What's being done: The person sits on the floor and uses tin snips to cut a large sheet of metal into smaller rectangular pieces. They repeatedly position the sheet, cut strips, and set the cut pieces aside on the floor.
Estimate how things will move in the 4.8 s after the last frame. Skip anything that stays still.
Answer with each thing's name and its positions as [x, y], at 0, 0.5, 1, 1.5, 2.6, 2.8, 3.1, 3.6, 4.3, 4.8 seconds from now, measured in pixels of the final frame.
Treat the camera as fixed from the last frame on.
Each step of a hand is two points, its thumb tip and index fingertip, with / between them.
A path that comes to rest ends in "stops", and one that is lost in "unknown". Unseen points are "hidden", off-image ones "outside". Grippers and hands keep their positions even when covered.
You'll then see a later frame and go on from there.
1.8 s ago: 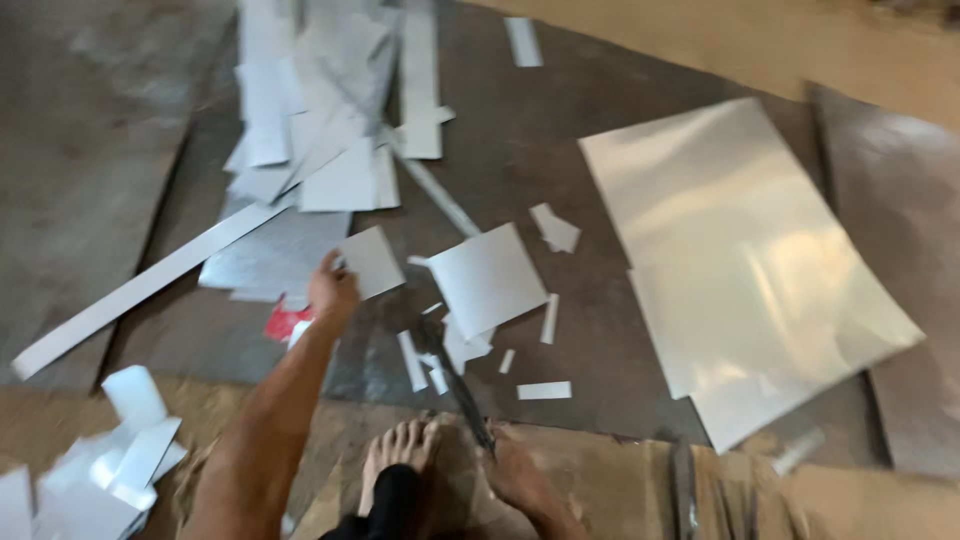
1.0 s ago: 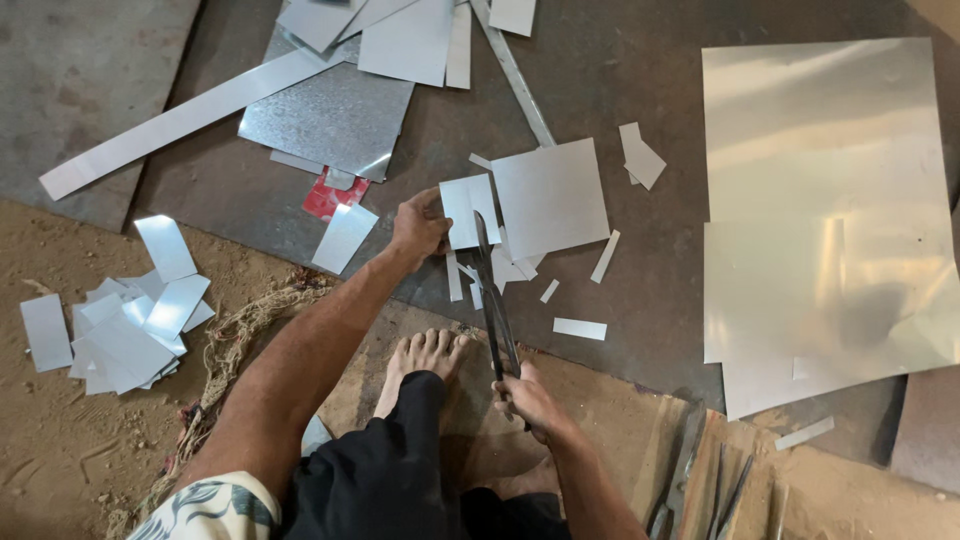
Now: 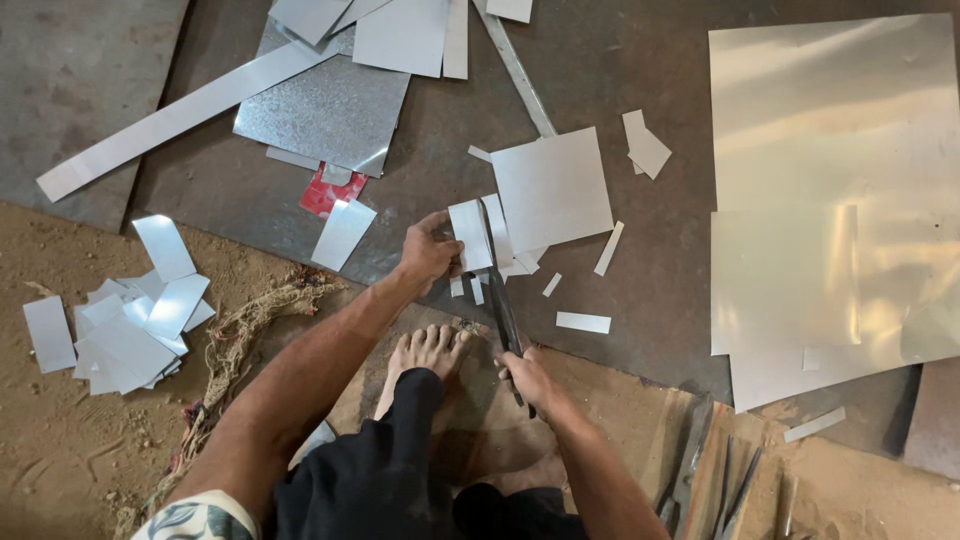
black tin snips: [504, 307] [505, 307] [511, 307] [507, 304] [531, 295] [531, 295] [531, 295] [531, 295] [531, 295] [513, 291]
small rectangular metal template: [470, 235] [446, 213] [455, 230] [455, 234] [344, 195] [420, 210] [456, 257] [468, 282] [464, 300] [309, 179]
square metal sheet: [552, 189] [552, 189] [552, 189] [552, 189] [551, 182] [571, 187] [553, 228] [515, 257] [497, 261] [294, 113]
left hand: [464, 243]/[459, 214] [423, 212]/[441, 185] [441, 223]/[468, 211] [439, 223]/[469, 212] [335, 199]/[313, 163] [396, 204]/[393, 178] [433, 250]/[432, 235] [446, 270]/[444, 260] [454, 286]/[456, 278] [292, 179]/[288, 171]
right hand: [498, 347]/[498, 351] [502, 364]/[498, 357] [513, 376]/[502, 374] [507, 359]/[508, 376] [591, 204]/[602, 204] [602, 235]/[598, 228] [574, 288]/[579, 284] [539, 313]/[550, 304] [470, 318]/[479, 286] [439, 237]/[450, 203]

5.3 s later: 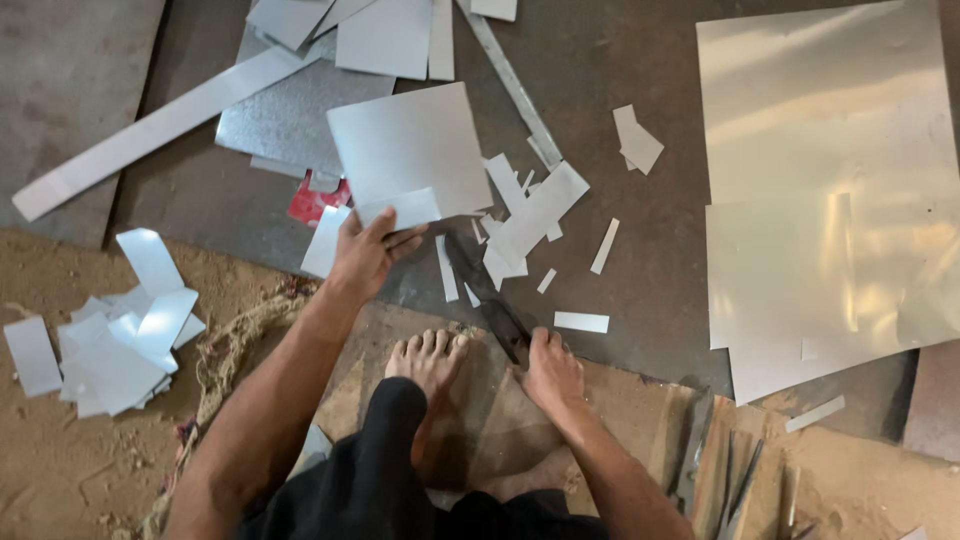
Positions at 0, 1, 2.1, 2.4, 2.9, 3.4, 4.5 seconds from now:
black tin snips: [495, 307] [473, 332] [473, 337] [476, 335] [483, 328] [488, 324] [502, 300]
small rectangular metal template: [402, 210] [437, 260] [429, 261] [428, 264] [437, 269] [437, 266] [461, 291]
square metal sheet: [408, 156] [447, 214] [443, 216] [442, 220] [451, 226] [448, 218] [469, 248]
left hand: [386, 207]/[391, 196] [427, 257]/[422, 245] [418, 257]/[413, 244] [417, 260]/[412, 248] [428, 268]/[427, 262] [428, 263]/[427, 259] [449, 292]/[452, 286]
right hand: [512, 369]/[539, 338] [499, 399]/[487, 371] [475, 398]/[476, 410] [478, 397]/[489, 411] [483, 380]/[488, 404] [498, 391]/[494, 373] [502, 354]/[500, 341]

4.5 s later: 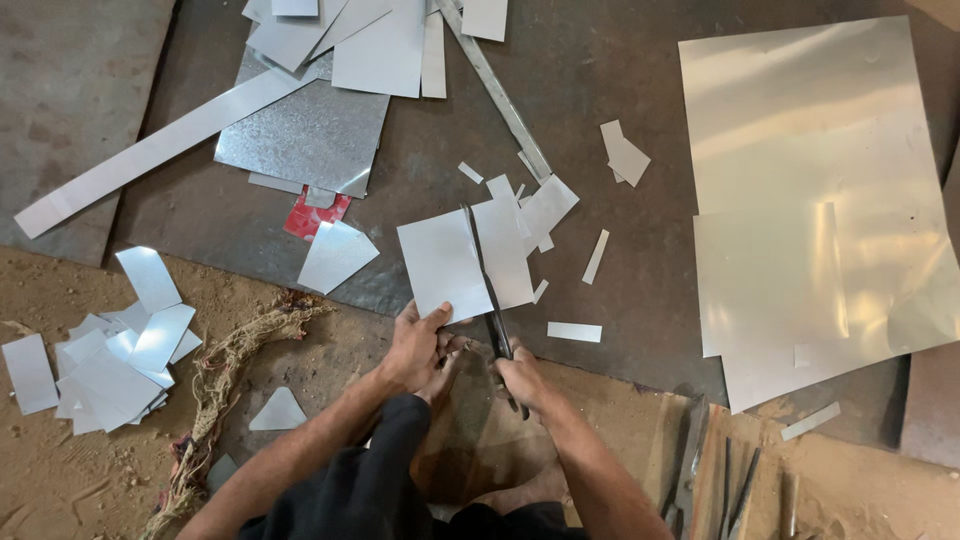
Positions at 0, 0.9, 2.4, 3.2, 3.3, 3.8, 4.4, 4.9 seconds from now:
black tin snips: [495, 312] [496, 320] [503, 334] [494, 336] [496, 339] stops
small rectangular metal template: [454, 303] [486, 277] [459, 237] [455, 243] [454, 244] [461, 256] [459, 270] [465, 285]
square metal sheet: [462, 261] [538, 250] [499, 229] [493, 234] [491, 235] [500, 249] [496, 263] [508, 277]
left hand: [443, 304]/[446, 299] [472, 283]/[477, 277] [451, 232]/[453, 225] [447, 239]/[449, 235] [445, 240]/[447, 234] [456, 255]/[458, 249] [451, 267]/[456, 260] [455, 280]/[459, 274]
right hand: [496, 365]/[495, 353] [506, 298]/[512, 283] [510, 389]/[500, 386] [500, 381]/[503, 397] [498, 389]/[505, 407] [506, 399]/[496, 390] [490, 379]/[493, 398] [497, 387]/[495, 386]

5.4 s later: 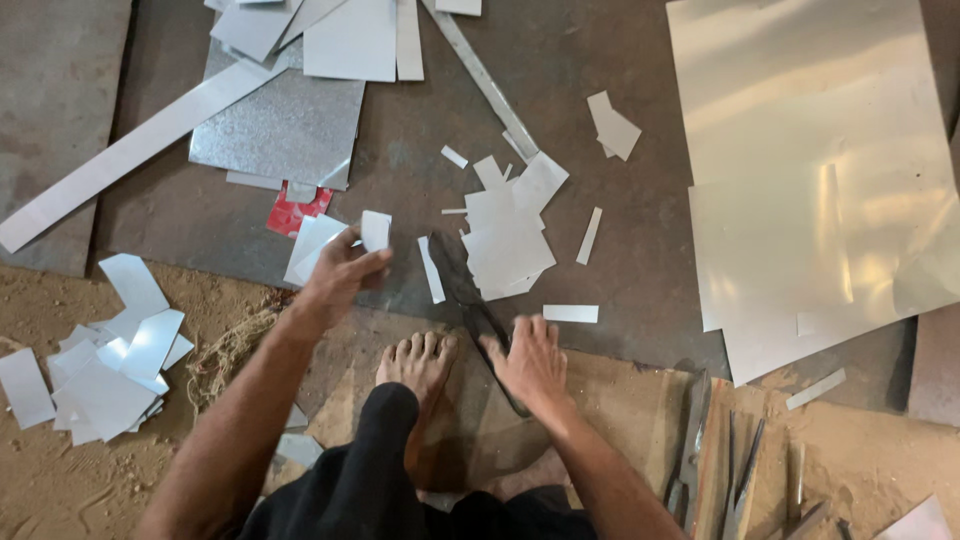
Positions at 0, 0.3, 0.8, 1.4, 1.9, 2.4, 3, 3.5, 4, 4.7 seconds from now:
black tin snips: [477, 318] [472, 336] [472, 336] [472, 336] [472, 336] [469, 318] [476, 334] [474, 338] [479, 335] [483, 329]
small rectangular metal template: [375, 233] [319, 246] [370, 251] [461, 279] [464, 278] [381, 199] [422, 238] [423, 244] [426, 248] [417, 269]
square metal sheet: [509, 255] [501, 254] [516, 265] [505, 276] [505, 275] [410, 185] [447, 227] [449, 233] [450, 235] [483, 259]
left hand: [383, 251]/[380, 247] [314, 246]/[312, 246] [345, 252]/[357, 247] [449, 280]/[458, 264] [451, 281]/[452, 261] [378, 208]/[371, 174] [416, 245]/[409, 217] [417, 251]/[411, 225] [421, 255]/[416, 234] [408, 275]/[415, 254]
right hand: [487, 339]/[517, 321] [492, 272]/[538, 219] [569, 275]/[558, 276] [551, 304]/[520, 273] [487, 305]/[484, 271] [501, 377]/[520, 357] [509, 400]/[507, 357] [493, 385]/[502, 398] [490, 387]/[496, 400] [497, 372]/[519, 373]

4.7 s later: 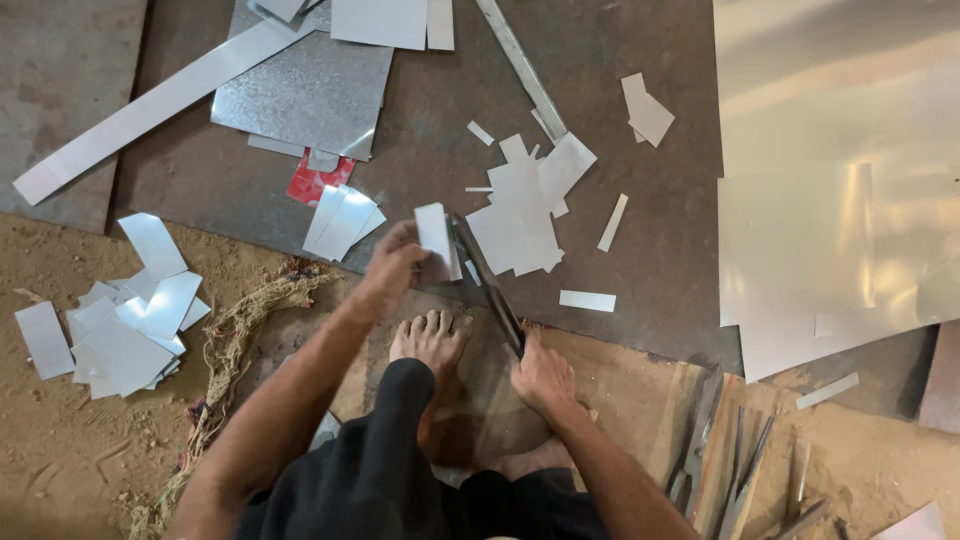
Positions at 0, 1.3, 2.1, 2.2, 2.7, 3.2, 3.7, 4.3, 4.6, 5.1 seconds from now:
black tin snips: [498, 307] [502, 342] [490, 303] [499, 307] [504, 310] [502, 312] [501, 316] [501, 306] [492, 289] [492, 289]
small rectangular metal template: [435, 243] [477, 261] [388, 178] [379, 168] [436, 199] [450, 215] [451, 221] [460, 244] [387, 225] [330, 217]
square metal sheet: [502, 237] [495, 261] [405, 172] [398, 163] [453, 193] [463, 211] [465, 215] [475, 240] hidden hidden
left hand: [427, 249]/[433, 228] [467, 259]/[473, 237] [385, 188]/[375, 146] [376, 178]/[367, 139] [433, 207]/[424, 172] [445, 222]/[440, 196] [445, 229]/[439, 203] [452, 252]/[447, 229] [391, 231]/[390, 210] [327, 218]/[321, 203]
right hand: [509, 351]/[529, 353] [490, 300]/[521, 237] [509, 372]/[536, 335] [512, 377]/[528, 373] [515, 375]/[516, 365] [501, 364]/[509, 385] [509, 366]/[521, 381] [503, 348]/[522, 368] [512, 301]/[544, 283] [536, 235]/[548, 221]

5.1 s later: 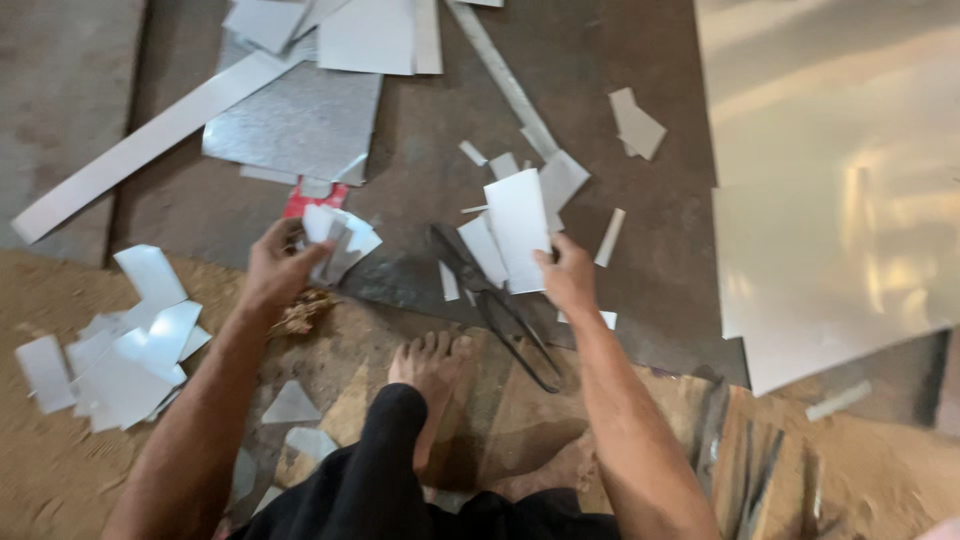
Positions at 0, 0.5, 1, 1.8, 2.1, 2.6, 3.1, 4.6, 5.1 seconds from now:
black tin snips: [492, 307] [492, 307] [492, 307] [492, 307] [492, 307] [490, 300] [492, 317] [500, 272] [506, 272]
small rectangular metal template: [326, 240] [321, 233] [450, 275] [475, 287] [459, 289] [378, 208] [413, 238] [381, 168] [444, 175]
long rectangular metal piece: [519, 229] [548, 275] [500, 296] [483, 272] [468, 270] [391, 187] [423, 221] [399, 152] [458, 169]
left hand: [322, 241]/[316, 226] [324, 249]/[301, 222] [438, 273]/[427, 229] [452, 279]/[445, 260] [458, 290]/[460, 275] [370, 212]/[375, 202] [405, 246]/[406, 240] [394, 154]/[389, 159] [447, 172]/[450, 168]
right hand: [532, 250]/[543, 235] [558, 303]/[558, 290] [520, 322]/[515, 309] [479, 312]/[498, 276] [482, 309]/[480, 277] [520, 362]/[540, 334] [514, 399]/[505, 372] [514, 332]/[509, 322] [526, 339]/[520, 302]

